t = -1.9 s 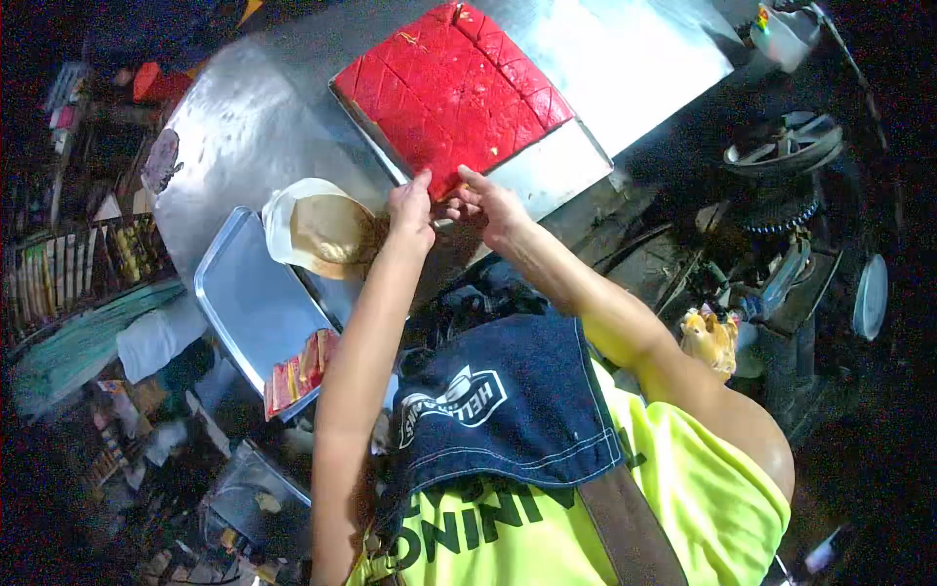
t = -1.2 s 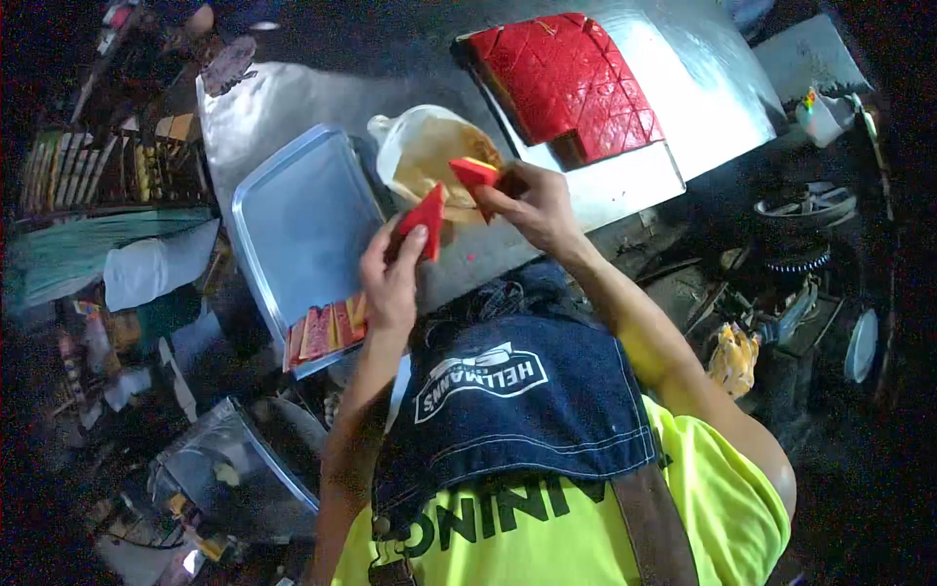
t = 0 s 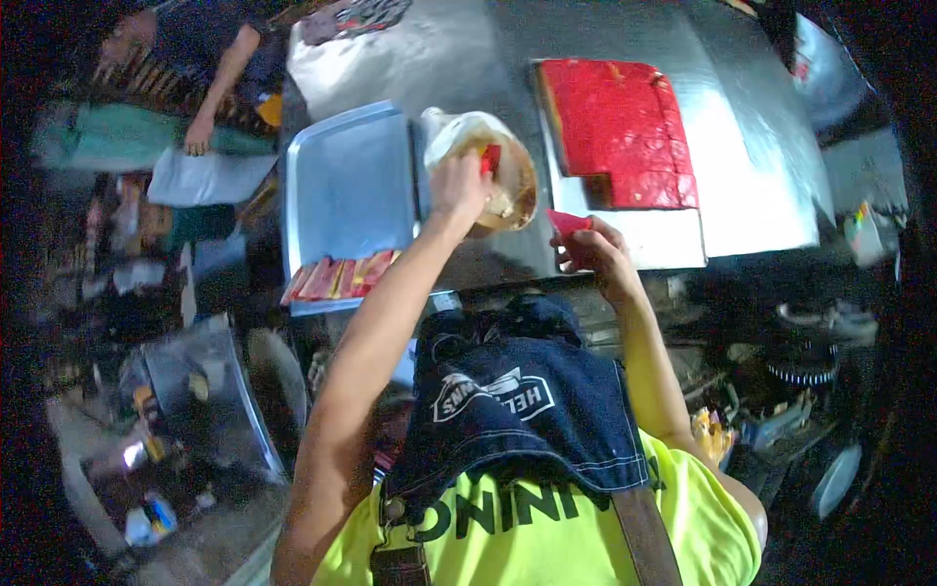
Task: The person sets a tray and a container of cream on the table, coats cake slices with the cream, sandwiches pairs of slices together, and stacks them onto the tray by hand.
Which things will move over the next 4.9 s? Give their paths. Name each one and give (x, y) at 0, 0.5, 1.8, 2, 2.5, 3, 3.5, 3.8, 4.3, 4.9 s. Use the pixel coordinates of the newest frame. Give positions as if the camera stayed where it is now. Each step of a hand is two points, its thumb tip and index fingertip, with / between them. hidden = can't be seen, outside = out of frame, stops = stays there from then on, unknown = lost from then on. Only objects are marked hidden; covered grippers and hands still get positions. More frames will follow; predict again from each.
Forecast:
red triangular cake slice: (489, 158) (303, 234) (300, 252) stops
red triangular cake slice: (570, 227) (398, 222) (314, 249) stops
red triangular cake slice: hidden hidden hidden hidden (602, 185) (620, 195) (449, 178) (362, 223) (413, 217) (481, 159)
red triangular cake slice: hidden hidden hidden hidden (625, 192) (640, 202) (496, 171) (461, 162) (476, 163) (574, 227)
left hand: (490, 173)/(477, 163) (303, 249)/(284, 224) (269, 267)/(257, 251) (380, 243)/(380, 226) (620, 184)/(618, 190) (634, 200)/(631, 194) (441, 189)/(440, 175) (343, 227)/(341, 215) (397, 227)/(387, 213) (480, 170)/(460, 153)
right hand: (578, 231)/(567, 229) (392, 244)/(395, 218) (366, 248)/(373, 231) (560, 222)/(563, 216) (640, 193)/(633, 203) (645, 209)/(637, 213) (496, 179)/(500, 177) (453, 176)/(475, 153) (476, 170)/(490, 157) (590, 228)/(576, 229)

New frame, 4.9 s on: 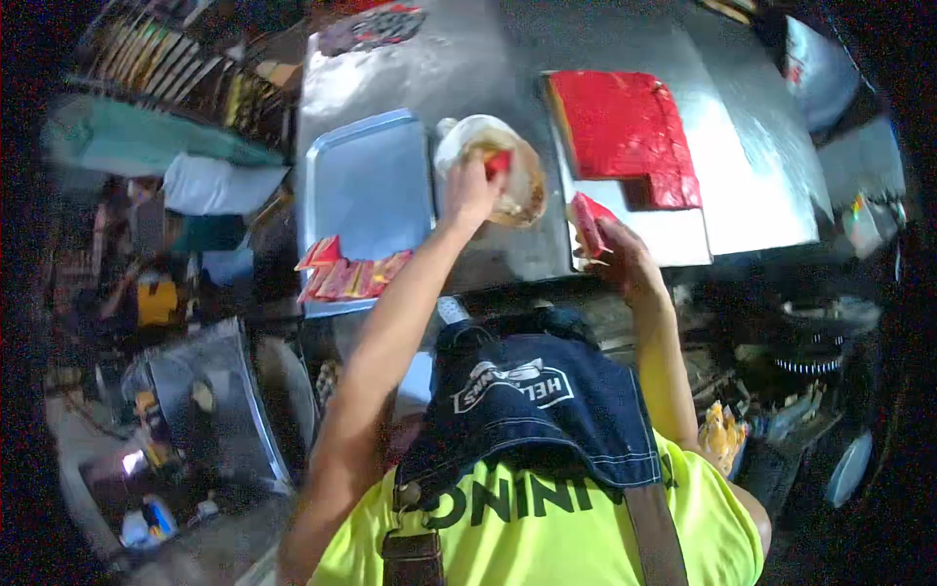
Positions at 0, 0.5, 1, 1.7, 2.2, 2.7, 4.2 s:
red triangular cake slice: (498, 163) (341, 230) (354, 243) (335, 250) (347, 247) stops
red triangular cake slice: (589, 221) (388, 216) (371, 238) (353, 245) (364, 243) stops
red triangular cake slice: hidden hidden hidden hidden hidden (663, 190) (381, 238)
red triangular cake slice: hidden hidden hidden hidden hidden (678, 192) (473, 172)
left hand: (499, 170)/(479, 155) (342, 239)/(323, 218) (325, 260)/(328, 230) (309, 269)/(309, 243) (300, 250)/(288, 227) (626, 207)/(625, 197) (373, 250)/(377, 230)
right hand: (605, 218)/(591, 221) (386, 227)/(384, 211) (371, 253)/(359, 225) (362, 259)/(354, 235) (397, 233)/(400, 210) (684, 199)/(672, 200) (472, 178)/(492, 162)

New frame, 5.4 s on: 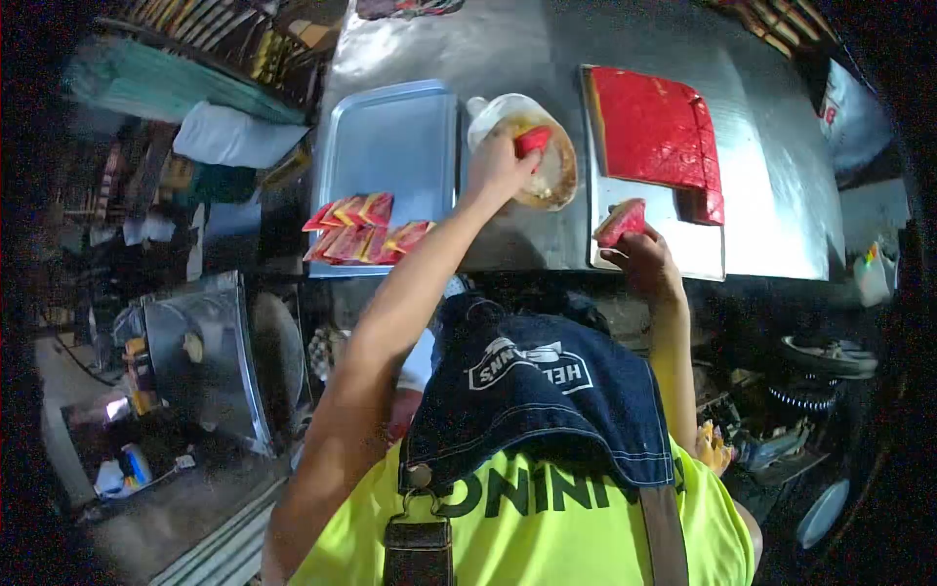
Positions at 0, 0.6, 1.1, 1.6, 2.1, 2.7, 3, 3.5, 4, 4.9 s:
red triangular cake slice: (531, 141) (395, 193) (401, 204) stops
red triangular cake slice: (622, 223) (438, 196) (432, 204) (418, 204) stops
red triangular cake slice: hidden hidden hidden hidden (698, 207) (698, 207) (693, 206) (661, 208) (413, 209) (534, 146)
red triangular cake slice: hidden hidden hidden hidden (681, 187) (721, 209) (728, 212) (708, 204) (488, 128) (631, 217)
left hand: (536, 153)/(518, 137) (396, 202)/(381, 174) (379, 212)/(387, 188) (372, 217)/(381, 200) (371, 206)/(366, 184) (686, 232)/(678, 218) (711, 201)/(697, 206) (666, 197)/(657, 184) (391, 203)/(403, 193) (542, 156)/(524, 140)
right hand: (631, 230)/(616, 218) (415, 207)/(445, 181) (408, 212)/(440, 189) (404, 217)/(422, 195) (523, 202)/(531, 192) (721, 214)/(713, 220) (717, 210)/(711, 219) (697, 219)/(694, 213) (510, 151)/(515, 136) (642, 220)/(629, 209)

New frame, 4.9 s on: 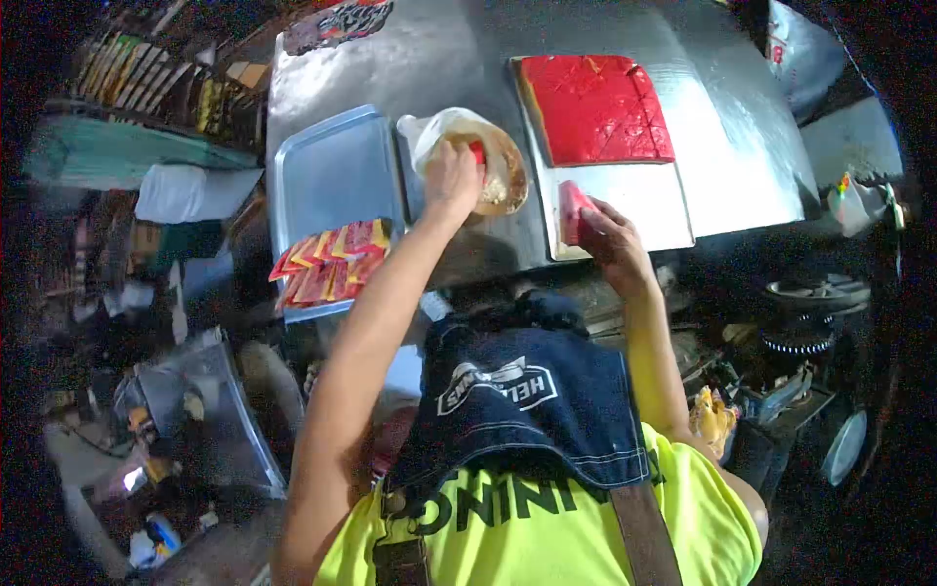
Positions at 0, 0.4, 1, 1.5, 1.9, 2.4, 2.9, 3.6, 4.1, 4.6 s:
red triangular cake slice: (474, 152) (400, 167) (289, 233) stops
red triangular cake slice: (574, 211) (536, 224) (383, 226) (402, 219) (388, 231) stops
red triangular cake slice: hidden hidden hidden hidden hidden hidden (546, 149) (562, 141) (538, 162) (352, 225)
red triangular cake slice: hidden hidden hidden hidden hidden hidden (561, 149) (585, 147) (574, 169) (431, 155)
left hand: (481, 162)/(461, 149) (392, 174)/(384, 158) (293, 239)/(267, 233) (371, 245)/(367, 230) (351, 245)/(364, 229) (349, 253)/(365, 221) (434, 221)/(437, 196) (567, 139)/(567, 148) (534, 171)/(537, 160) (349, 238)/(353, 221)
right hand: (590, 209)/(577, 198) (549, 221)/(533, 212) (388, 216)/(389, 208) (396, 219)/(408, 214) (379, 241)/(401, 221) (380, 252)/(386, 228) (556, 193)/(556, 191) (589, 143)/(583, 155) (573, 185)/(568, 186) (445, 176)/(466, 158)

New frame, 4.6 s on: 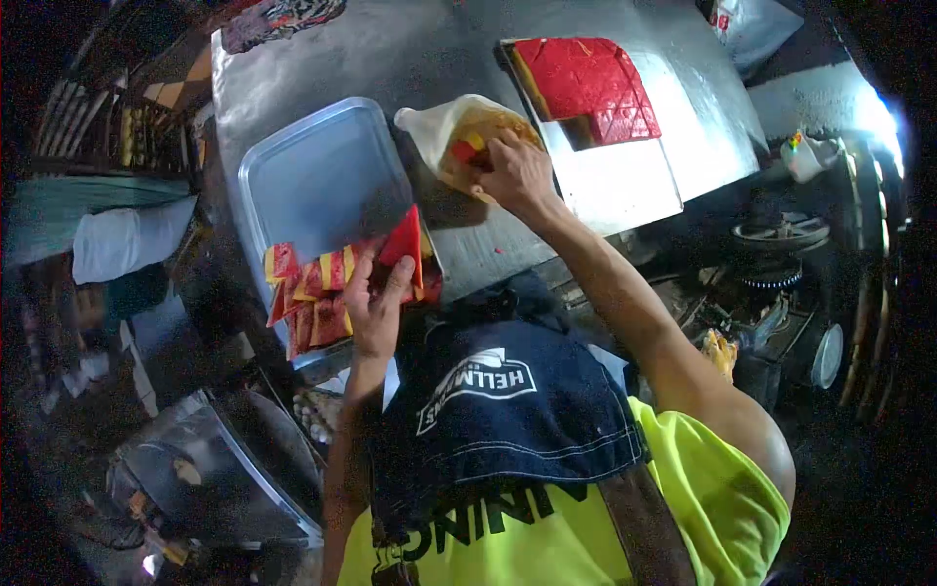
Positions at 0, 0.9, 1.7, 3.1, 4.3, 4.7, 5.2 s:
red triangular cake slice: (404, 245) (500, 144) (287, 250) (296, 250) stops
red triangular cake slice: (467, 151) (621, 207) (386, 211) (319, 240) stops
red triangular cake slice: hidden hidden hidden (559, 104) (580, 113) (592, 113) (591, 116)
red triangular cake slice: hidden hidden hidden (575, 100) (598, 114) (608, 117) (605, 121)
metal baking sheet with red cake: (594, 132) (594, 132) (594, 132) (594, 132) (591, 150) (587, 154) (605, 148)
left hand: (404, 261)/(395, 239) (512, 153)/(494, 144) (307, 258)/(269, 241) (377, 257)/(368, 236) (587, 132)/(568, 94) (599, 135)/(572, 92) (596, 137)/(573, 91)
right hand: (476, 172)/(494, 152) (636, 214)/(630, 220) (392, 228)/(378, 201) (589, 175)/(594, 162) (681, 204)/(690, 202) (684, 203)/(687, 201) (696, 180)/(699, 181)

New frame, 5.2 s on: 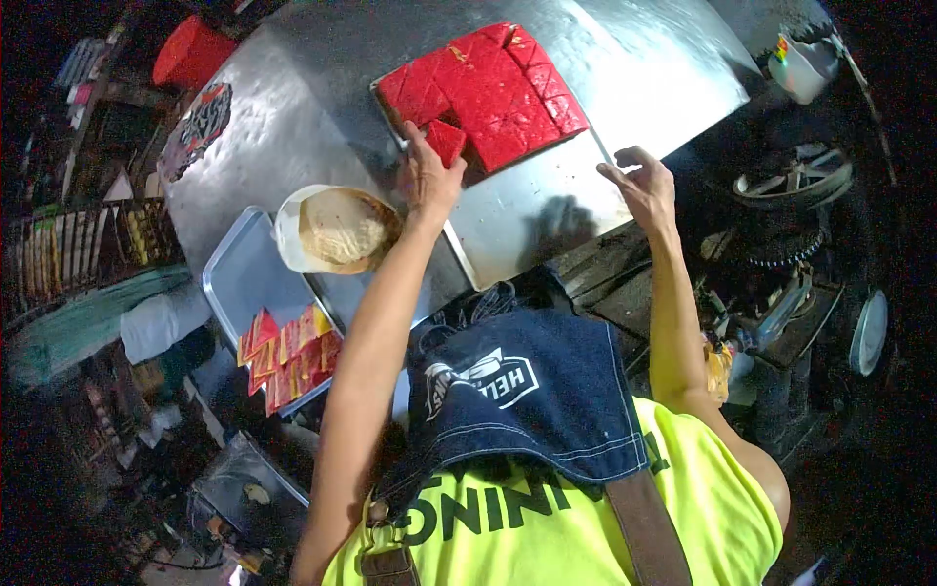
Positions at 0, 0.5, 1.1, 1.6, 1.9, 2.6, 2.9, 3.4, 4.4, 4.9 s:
red triangular cake slice: (438, 141) (344, 276) (276, 345) (297, 316) (327, 233) (247, 329) (263, 330) (259, 333) hidden hidden
red triangular cake slice: (452, 141) (357, 265) (322, 255) (317, 250) (379, 225) (263, 320) (259, 322) (269, 325) hidden hidden
left hand: (461, 158)/(410, 122) (377, 281)/(336, 234) (283, 350)/(282, 332) (299, 319)/(289, 306) (333, 245)/(324, 237) (262, 333)/(231, 315) (263, 334)/(244, 322) (259, 344)/(252, 326) (272, 350)/(283, 318) (290, 352)/(301, 317)
right hand: (601, 167)/(618, 161) (376, 263)/(388, 249) (333, 256)/(333, 228) (328, 247)/(332, 219) (393, 215)/(398, 207) (288, 320)/(285, 292) (280, 315)/(263, 306) (285, 327)/(272, 307) (450, 335)/(456, 347) outside/(493, 552)

